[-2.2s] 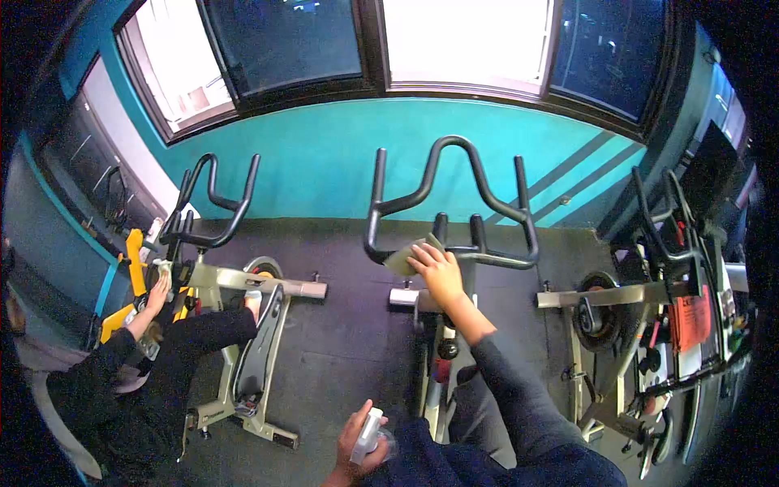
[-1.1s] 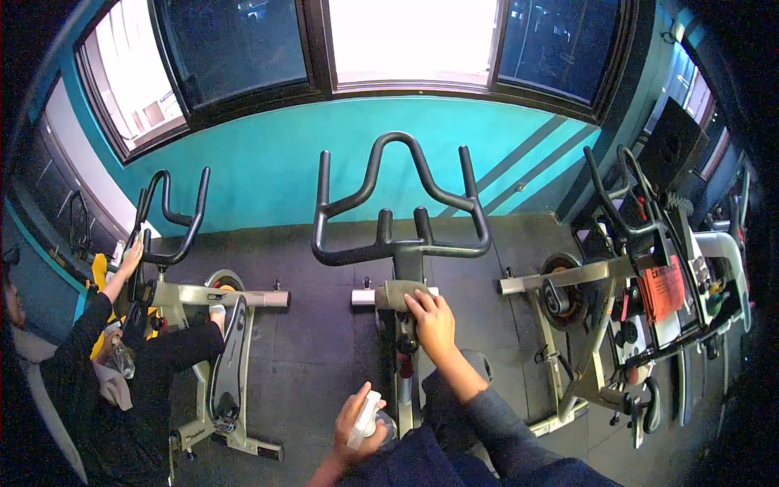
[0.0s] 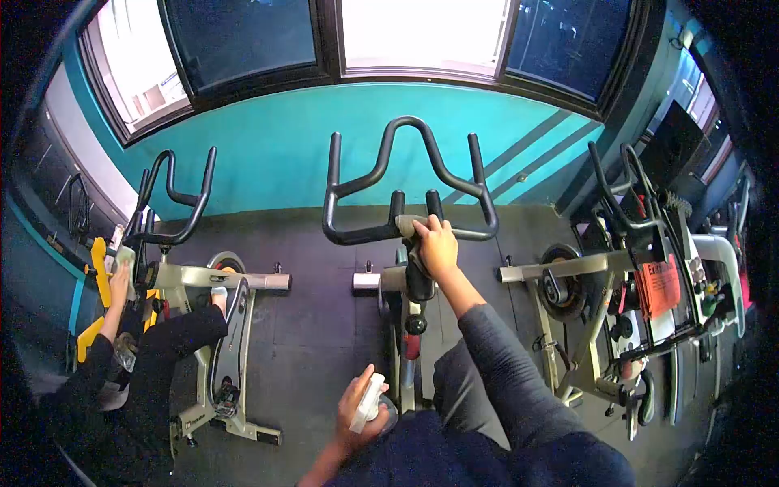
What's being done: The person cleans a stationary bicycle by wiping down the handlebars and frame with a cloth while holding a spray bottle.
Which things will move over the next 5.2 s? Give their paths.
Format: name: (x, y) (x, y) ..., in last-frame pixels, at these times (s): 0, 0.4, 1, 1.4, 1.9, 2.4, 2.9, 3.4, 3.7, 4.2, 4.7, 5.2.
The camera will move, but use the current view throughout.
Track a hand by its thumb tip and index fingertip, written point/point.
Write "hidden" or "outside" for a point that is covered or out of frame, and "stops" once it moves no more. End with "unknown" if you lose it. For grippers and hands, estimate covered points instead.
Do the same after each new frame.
olive green cloth: (411, 228) (432, 353) (444, 413) (444, 452) (449, 421) (454, 391) (450, 382) (466, 365) (472, 350) (511, 307) (431, 193) (434, 216)
clear spray bottle with white trigger head: (374, 408) (373, 419) (422, 469) (441, 469) (422, 458) (398, 417) (397, 376) (410, 330) (417, 317) (424, 305) (426, 310) (430, 311)
left hand: (380, 404)/(371, 367) (381, 416)/(367, 379) (439, 459)/(430, 428) (465, 469)/(443, 432) (438, 452)/(424, 415) (414, 400)/(412, 377) (416, 358)/(412, 332) (426, 310)/(427, 282) (435, 297)/(427, 282) (438, 289)/(435, 275) (431, 295)/(430, 270) (438, 295)/(436, 277)
right hand: (426, 237)/(417, 223) (435, 346)/(428, 332) (464, 386)/(432, 387) (438, 411)/(413, 414) (430, 411)/(412, 412) (478, 376)/(457, 373) (467, 370)/(449, 369) (485, 353)/(467, 347) (491, 339)/(474, 336) (542, 309)/(522, 293) (432, 199)/(442, 188) (441, 236)/(440, 214)

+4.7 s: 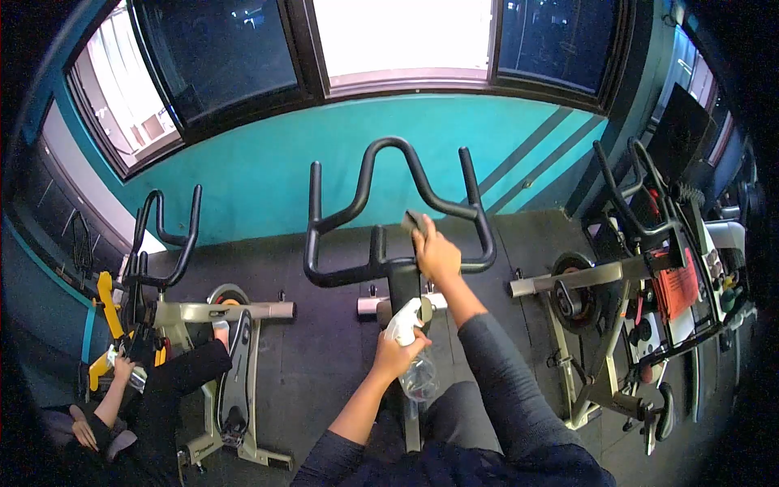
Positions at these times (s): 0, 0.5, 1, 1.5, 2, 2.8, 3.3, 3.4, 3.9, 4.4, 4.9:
olive green cloth: (415, 225) (417, 254) (416, 246) (419, 258) (474, 259) (390, 268) (393, 332) (410, 339) (433, 444) outside outside
clear spray bottle with white trigger head: (413, 357) (416, 358) (416, 358) (416, 359) (416, 357) (413, 359) (369, 442) (368, 454) outside outside outside
left hand: (418, 341)/(416, 313) (424, 342)/(422, 321) (423, 341)/(423, 329) (422, 342)/(420, 318) (421, 343)/(421, 318) (419, 346)/(417, 321) (378, 427)/(371, 411) (376, 441)/(370, 423) outside/(369, 480) outside outside
right hand: (415, 232)/(427, 218) (427, 275)/(422, 252) (412, 257)/(412, 244) (427, 277)/(423, 259) (475, 258)/(479, 240) (400, 289)/(394, 267) (413, 348)/(397, 330) (416, 365)/(400, 346) (448, 447)/(430, 416) outside/(421, 469) outside

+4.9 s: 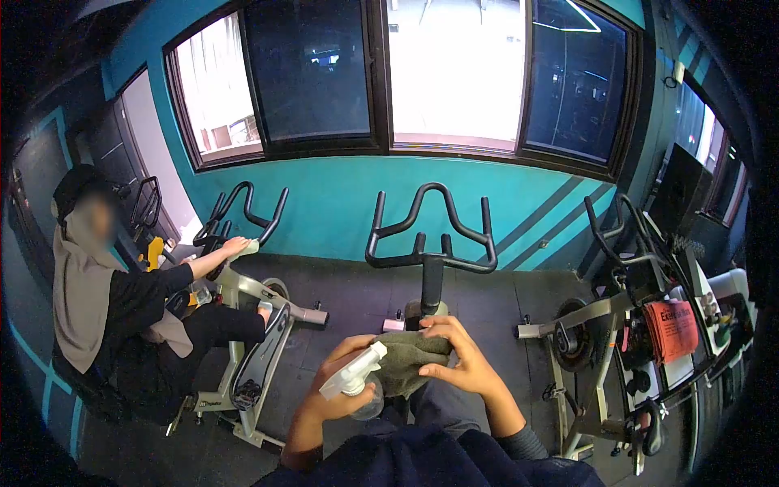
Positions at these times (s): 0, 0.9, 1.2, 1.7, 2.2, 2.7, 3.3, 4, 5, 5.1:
olive green cloth: (409, 359) (444, 355) (451, 358) (461, 364) (468, 379) (498, 357) (538, 334) (534, 280) (487, 250) (486, 246)
clear spray bottle with white trigger head: (362, 386) (382, 399) (387, 403) (393, 405) (407, 385) (437, 339) (452, 317) (460, 296) stops
left hand: (372, 385)/(379, 351) (392, 401)/(411, 373) (397, 406)/(416, 384) (401, 410)/(418, 390) (416, 393)/(433, 372) (448, 344)/(464, 308) (464, 303)/(468, 281) (474, 296)/(476, 284) (463, 297)/(459, 287) (462, 297)/(460, 286)
right hand: (424, 366)/(431, 328) (469, 339)/(471, 332) (471, 339)/(474, 332) (488, 336)/(490, 333) (492, 378)/(495, 354) (529, 340)/(510, 333) (572, 338)/(562, 322) (549, 280)/(547, 270) (485, 252)/(495, 249) (485, 248)/(494, 246)

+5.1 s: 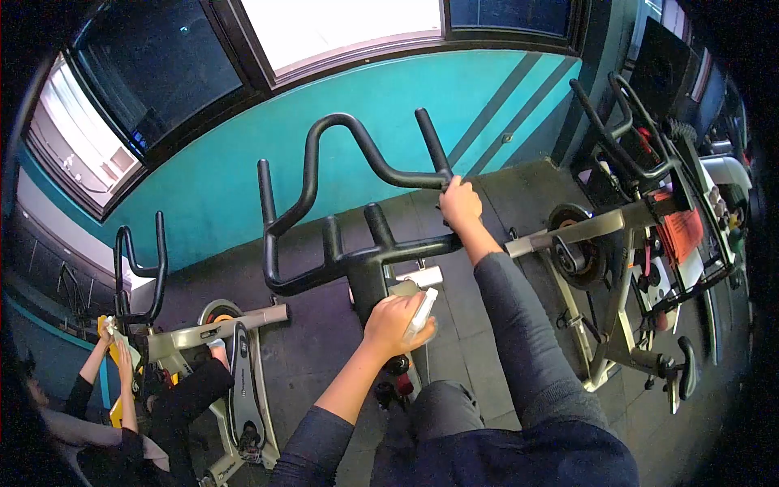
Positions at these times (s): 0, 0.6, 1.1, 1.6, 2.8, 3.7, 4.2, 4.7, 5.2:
olive green cloth: (446, 189) (457, 196) (505, 206) (425, 249) (431, 238) (429, 244) (431, 240) (454, 198) (364, 216)
right hand: (445, 192)/(458, 184) (447, 212)/(470, 192) (514, 210)/(506, 193) (412, 226)/(429, 234) (412, 247)/(422, 236) (418, 235)/(422, 232) (417, 241)/(422, 236) (481, 175)/(461, 171) (360, 229)/(373, 192)

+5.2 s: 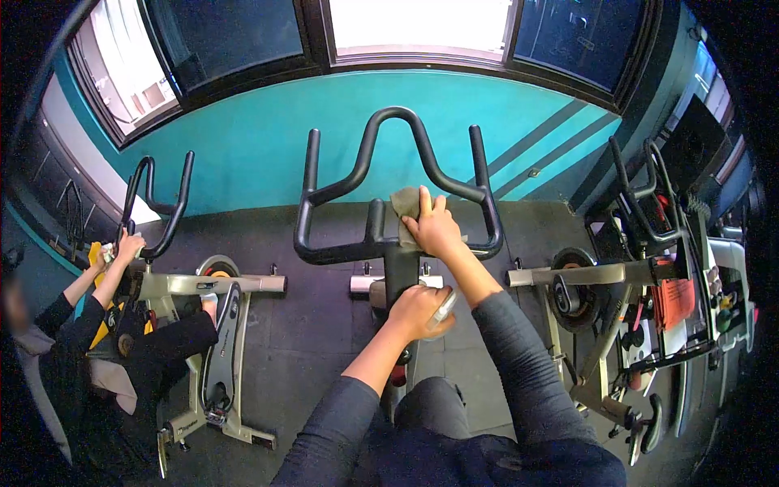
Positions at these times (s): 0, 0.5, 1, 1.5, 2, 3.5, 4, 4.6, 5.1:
olive green cloth: (410, 208) (414, 200) (412, 195) (413, 195) (474, 145) (360, 141) (490, 211) (512, 361) (526, 399)
clear spray bottle with white trigger head: (442, 312) (443, 312) (443, 312) (442, 311) (445, 307) (433, 323) (438, 313) (351, 436) (288, 468)
left hand: (451, 317)/(445, 298) (451, 317)/(445, 299) (451, 316)/(445, 298) (450, 317)/(445, 298) (450, 315)/(446, 297) (443, 321)/(445, 293) (448, 322)/(450, 305) (356, 431)/(355, 408) (284, 459)/(283, 440)
right hand: (404, 219)/(424, 188) (408, 216)/(433, 192) (410, 195)/(432, 201) (409, 209)/(432, 193) (476, 143)/(492, 131) (342, 156)/(346, 151) (524, 197)/(493, 181) (519, 363)/(512, 350) (552, 392)/(532, 373)

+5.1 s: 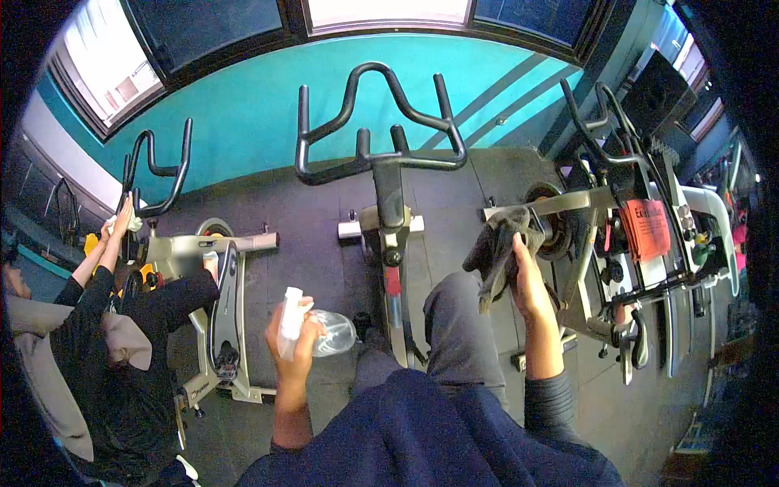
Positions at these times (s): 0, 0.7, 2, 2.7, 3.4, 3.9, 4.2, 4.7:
olive green cloth: (500, 250) (482, 261) (477, 268) (461, 288) (437, 300) (471, 292) (484, 289) (456, 187)
clear spray bottle with white trigger head: (313, 330) (296, 346) (355, 313) (407, 343) (415, 350) (390, 317) (378, 289) (378, 284)
left hand: (309, 319)/(307, 302) (287, 333)/(283, 316) (356, 304)/(353, 263) (412, 337)/(430, 299) (423, 343)/(442, 301) (395, 296)/(395, 253) (383, 257)/(377, 225) (385, 268)/(374, 231)
right hand: (517, 233)/(501, 233) (500, 248)/(489, 241) (505, 243)/(491, 262) (469, 279)/(453, 275) (424, 333)/(424, 288) (482, 288)/(477, 280) (496, 285)/(493, 278) (444, 212)/(460, 183)

